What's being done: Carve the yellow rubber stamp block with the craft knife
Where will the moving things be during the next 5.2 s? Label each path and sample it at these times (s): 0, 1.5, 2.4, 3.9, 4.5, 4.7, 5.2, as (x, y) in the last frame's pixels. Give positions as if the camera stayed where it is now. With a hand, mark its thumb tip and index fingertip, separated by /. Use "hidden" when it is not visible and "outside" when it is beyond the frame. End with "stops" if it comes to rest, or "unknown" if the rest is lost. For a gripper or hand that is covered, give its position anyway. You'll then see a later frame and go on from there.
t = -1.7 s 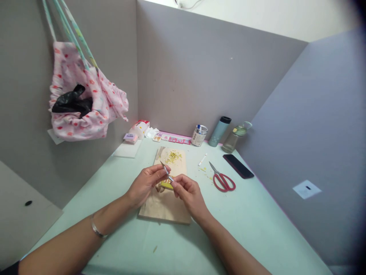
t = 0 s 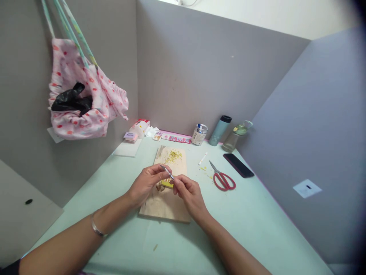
left hand: (171, 172)/(170, 173) (171, 173)/(171, 175) (171, 172)/(172, 175) (172, 174)/(173, 178) (172, 174)/(173, 180) (172, 173)/(174, 178) (172, 173)/(174, 177)
right hand: (174, 178)/(174, 190) (171, 181)/(174, 185) (173, 179)/(171, 186) (171, 182)/(169, 190) (173, 181)/(167, 193) (171, 183)/(171, 188) (172, 181)/(173, 186)

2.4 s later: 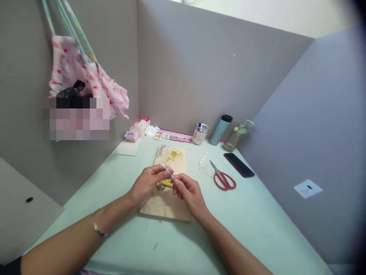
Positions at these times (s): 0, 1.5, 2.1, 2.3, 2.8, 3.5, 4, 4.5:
right hand: (174, 178)/(172, 185) (171, 181)/(170, 190) (173, 181)/(168, 192) (172, 182)/(172, 188) (172, 180)/(173, 186) (172, 179)/(175, 185) (175, 177)/(170, 188) (172, 180)/(174, 186)

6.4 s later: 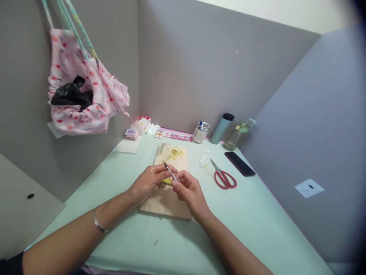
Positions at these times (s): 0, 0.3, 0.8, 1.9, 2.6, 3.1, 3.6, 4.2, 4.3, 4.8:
left hand: (174, 172)/(177, 174) (174, 172)/(178, 175) (174, 171)/(178, 175) (170, 166)/(172, 164) (174, 171)/(174, 173) (173, 172)/(176, 172) (171, 168)/(172, 161) (171, 168)/(172, 156) stops
right hand: (173, 178)/(173, 184) (174, 177)/(173, 185) (173, 178)/(172, 185) (171, 178)/(166, 185) (173, 178)/(172, 194) (172, 177)/(173, 194) (173, 176)/(173, 190) (175, 174)/(169, 186) stops

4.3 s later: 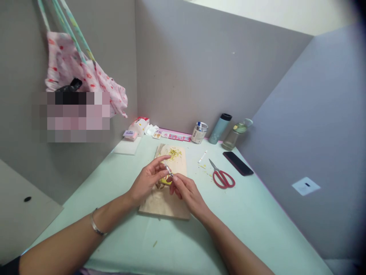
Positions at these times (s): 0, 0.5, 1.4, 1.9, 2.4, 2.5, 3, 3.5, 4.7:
left hand: (169, 169)/(170, 156) (170, 169)/(170, 157) (169, 170)/(170, 157) (169, 170)/(170, 158) (170, 171)/(169, 158) (170, 171)/(169, 158) (170, 171)/(168, 155) (170, 170)/(169, 164) (167, 165)/(164, 168)

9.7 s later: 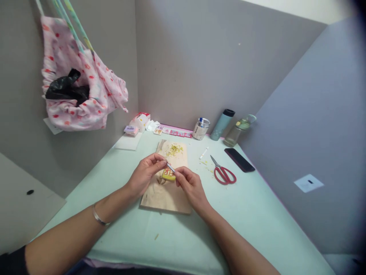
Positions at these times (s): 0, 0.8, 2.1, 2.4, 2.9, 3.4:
left hand: (169, 161)/(165, 163) (172, 165)/(169, 167) (172, 166)/(176, 170) (172, 168)/(175, 172) (170, 162)/(178, 169) (174, 163)/(178, 170)

